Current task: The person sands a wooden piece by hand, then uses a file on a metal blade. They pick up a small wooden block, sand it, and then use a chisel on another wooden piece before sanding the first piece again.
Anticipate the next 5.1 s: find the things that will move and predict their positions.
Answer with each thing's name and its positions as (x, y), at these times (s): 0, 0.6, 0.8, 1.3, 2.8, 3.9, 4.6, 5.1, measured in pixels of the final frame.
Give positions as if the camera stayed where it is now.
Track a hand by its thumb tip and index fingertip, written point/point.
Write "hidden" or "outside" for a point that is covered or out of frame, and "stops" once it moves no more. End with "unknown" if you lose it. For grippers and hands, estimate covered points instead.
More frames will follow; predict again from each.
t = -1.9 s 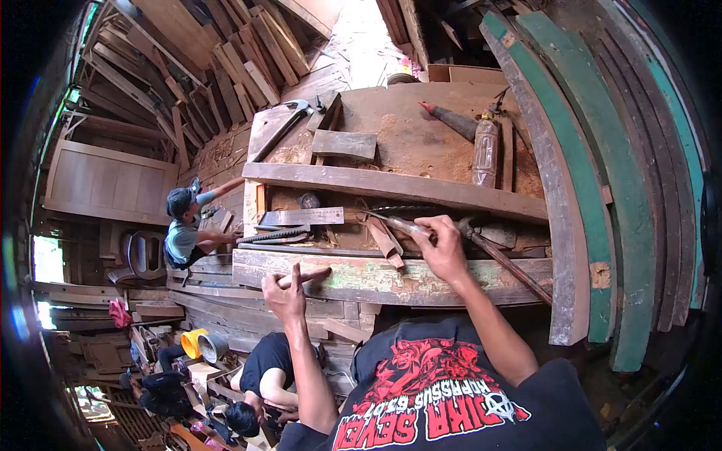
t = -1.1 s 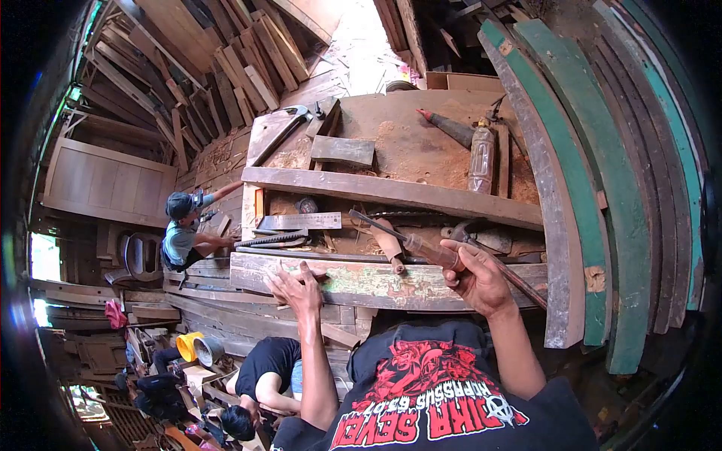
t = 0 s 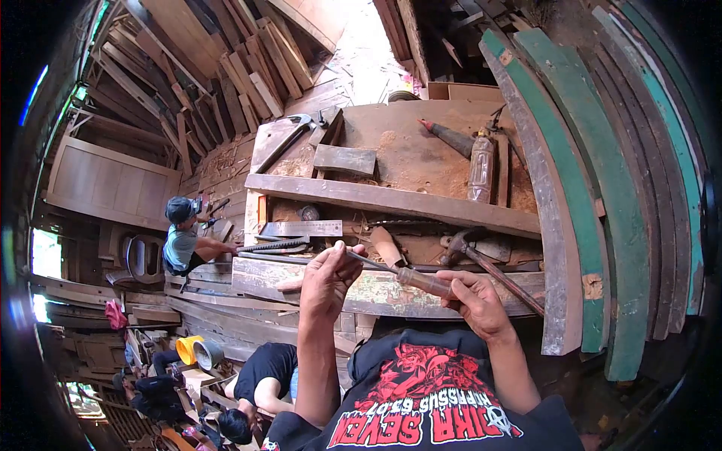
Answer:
narrow chisel with wooden handle: (406, 275) (403, 278) (403, 270) (456, 254) (367, 301) (340, 292) (340, 299) (339, 301)
gray sharpening stone: (345, 160) (345, 160) (345, 160) (345, 160) (350, 275) (348, 272) stops
left hand: (334, 244)/(347, 248) (369, 253)/(373, 253) (367, 237)/(368, 240) (344, 162)/(342, 137) (348, 293)/(337, 263) (346, 289)/(336, 261) stops
right hand: (454, 282)/(438, 275) (418, 294)/(405, 298) (409, 285)/(402, 284) (463, 267)/(448, 271) (375, 321)/(372, 299) (349, 315)/(346, 288) (349, 322)/(349, 296) (350, 322)/(350, 296)

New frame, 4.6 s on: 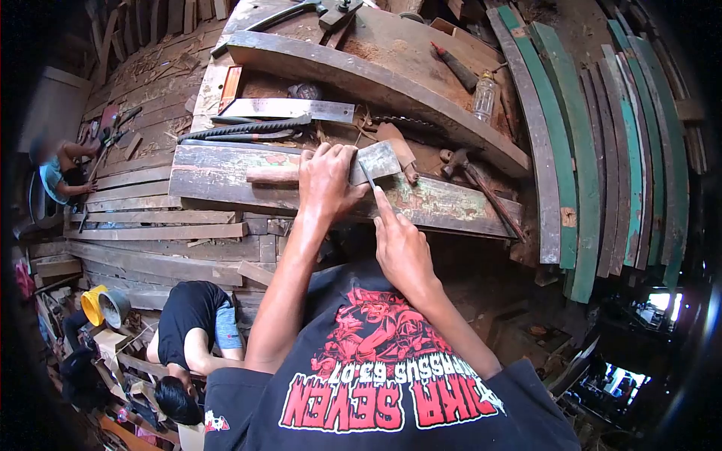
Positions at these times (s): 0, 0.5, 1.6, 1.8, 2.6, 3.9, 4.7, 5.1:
narrow chisel with wooden handle: (376, 191) (375, 193) (380, 196) (404, 198) (473, 183) (464, 157) (454, 167) (458, 167)
gray sharpening stone: (365, 165) (365, 164) (368, 164) (368, 163) (387, 136) (400, 63) stops
left hand: (362, 183)/(355, 151) (360, 179)/(353, 147) (360, 182)/(351, 148) (362, 185)/(354, 150) (378, 159)/(375, 125) (449, 84)/(436, 78) (458, 167)/(448, 153) (446, 165)/(442, 156)
right hand: (378, 223)/(380, 190) (381, 223)/(382, 190) (381, 225)/(384, 189) (401, 208)/(412, 176) (478, 189)/(475, 191) (470, 163)/(467, 153) (454, 184)/(441, 167) (453, 185)/(447, 160)

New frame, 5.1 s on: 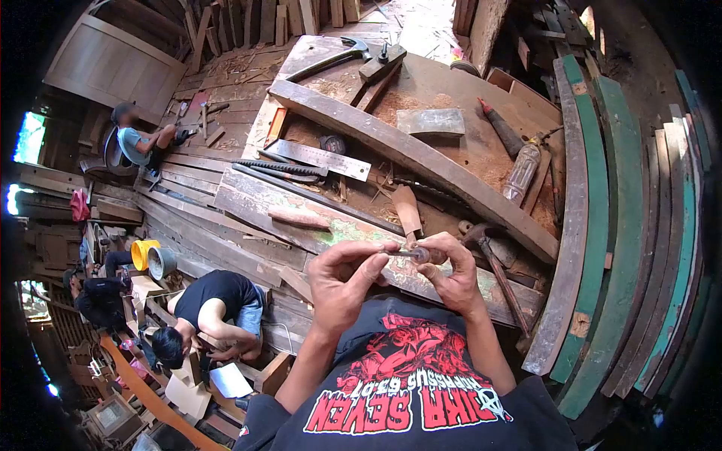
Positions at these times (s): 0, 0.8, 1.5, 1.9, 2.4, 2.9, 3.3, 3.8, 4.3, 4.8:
tapered wooden peg: (300, 221) (300, 221) (308, 224) (337, 239) (365, 248) (362, 252) (359, 261) (355, 274) (358, 275) (360, 268)
narrow chisel with wooden handle: (415, 255) (457, 227) (450, 241) stops
rolled brown sandpaper: (407, 213) (407, 213) (404, 209) (387, 223) (408, 217) (403, 222) (385, 224) (372, 240) (365, 237) (373, 234)
left hand: (381, 255)/(382, 245) (297, 215)/(293, 206) (316, 228)/(301, 222) (325, 210)/(332, 211) (352, 214)/(374, 216) (352, 231)/(370, 235) (352, 251)/(367, 260) (350, 260)/(363, 265) (352, 259)/(365, 266) (356, 261)/(367, 263)
right hand: (415, 269)/(418, 243) (459, 237)/(466, 225) (404, 222)/(417, 204) (398, 234)/(391, 223) (406, 237)/(408, 225) (404, 235)/(403, 228) (395, 232)/(386, 238) (374, 253)/(390, 239) (367, 250)/(380, 238) (373, 248)/(385, 233)

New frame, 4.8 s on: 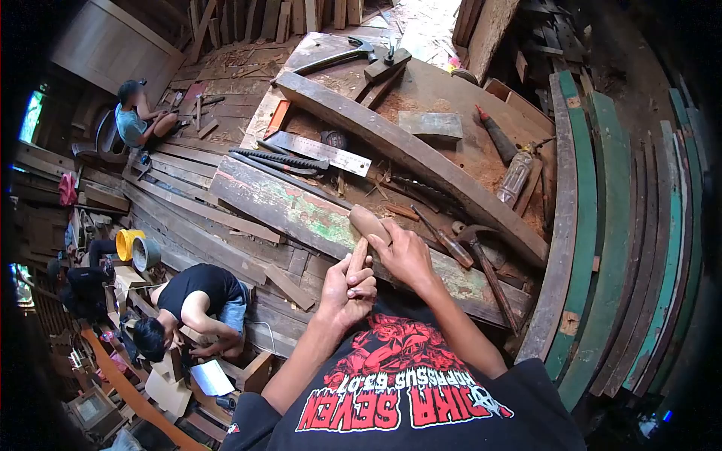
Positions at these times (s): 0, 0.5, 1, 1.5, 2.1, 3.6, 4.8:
tapered wooden peg: (358, 260) (347, 261) (341, 268) (341, 267) (350, 262) (356, 258) (337, 275)
rolled brown sandpaper: (371, 228) (363, 228) (357, 241) (353, 243) (366, 236) (369, 224) (342, 255)
left hand: (353, 254)/(365, 256) (346, 254)/(355, 244) (343, 257)/(344, 252) (340, 252)/(344, 256) (346, 251)/(341, 270) (352, 252)/(357, 242) (337, 269)/(349, 278)
right hand: (372, 241)/(383, 228) (364, 237)/(376, 222) (362, 249)/(372, 234) (359, 252)/(366, 235) (369, 249)/(379, 233) (374, 238)/(381, 224) (352, 270)/(359, 252)

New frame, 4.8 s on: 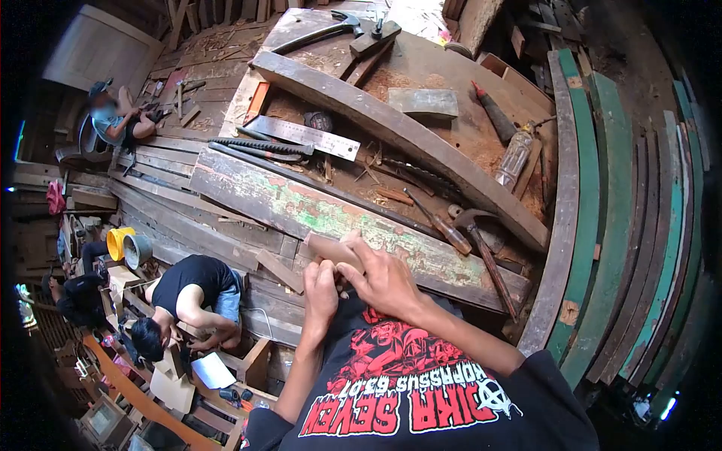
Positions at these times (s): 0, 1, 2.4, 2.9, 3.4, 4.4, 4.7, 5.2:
tapered wooden peg: (328, 271) (346, 267) (358, 259) (359, 259) (353, 265) (356, 269) (356, 264) (358, 274)
rolled brown sandpaper: (333, 250) (360, 236) (368, 227) (368, 227) (365, 234) (363, 240) (368, 233) (360, 244)
left hand: (328, 264)/(341, 272) (342, 259)/(356, 255) (351, 252)/(351, 273) (351, 252)/(365, 263) (349, 261)/(356, 273) (354, 266)/(366, 266) (355, 263)/(368, 257) (365, 276)/(360, 254)
right hand: (344, 267)/(351, 246) (366, 248)/(377, 230) (373, 240)/(383, 224) (375, 239)/(381, 223) (367, 244)/(377, 224) (370, 253)/(378, 238) (371, 249)/(380, 235) (368, 255)/(377, 240)

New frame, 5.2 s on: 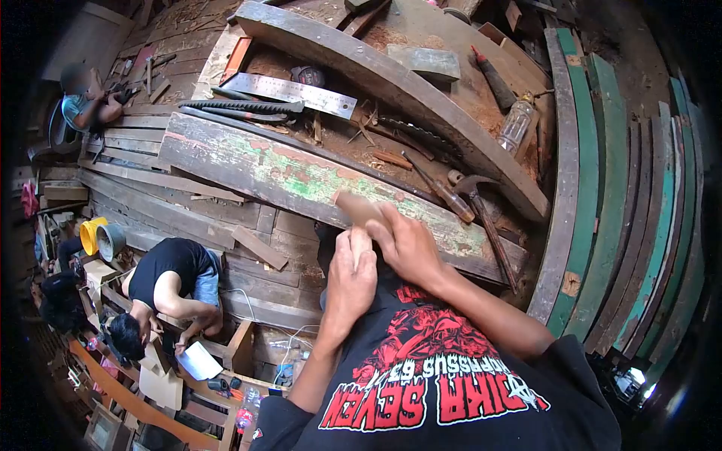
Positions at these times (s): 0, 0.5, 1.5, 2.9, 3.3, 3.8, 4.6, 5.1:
tapered wooden peg: (360, 247) (355, 244) (342, 225) (483, 157) (548, 181) (661, 335) (376, 58) (347, 156)
rolled brown sandpaper: (361, 212) (362, 216) (432, 156) (421, 198) (426, 199) (424, 199) (419, 198) (418, 197)
left hand: (369, 249)/(360, 224) (357, 253)/(361, 229) (334, 242)/(340, 234) (468, 153)/(511, 119) (561, 156)/(570, 120) unknown
right hand: (371, 224)/(379, 208) (372, 228)/(379, 210) (433, 164)/(430, 161) (419, 209)/(419, 202) stops

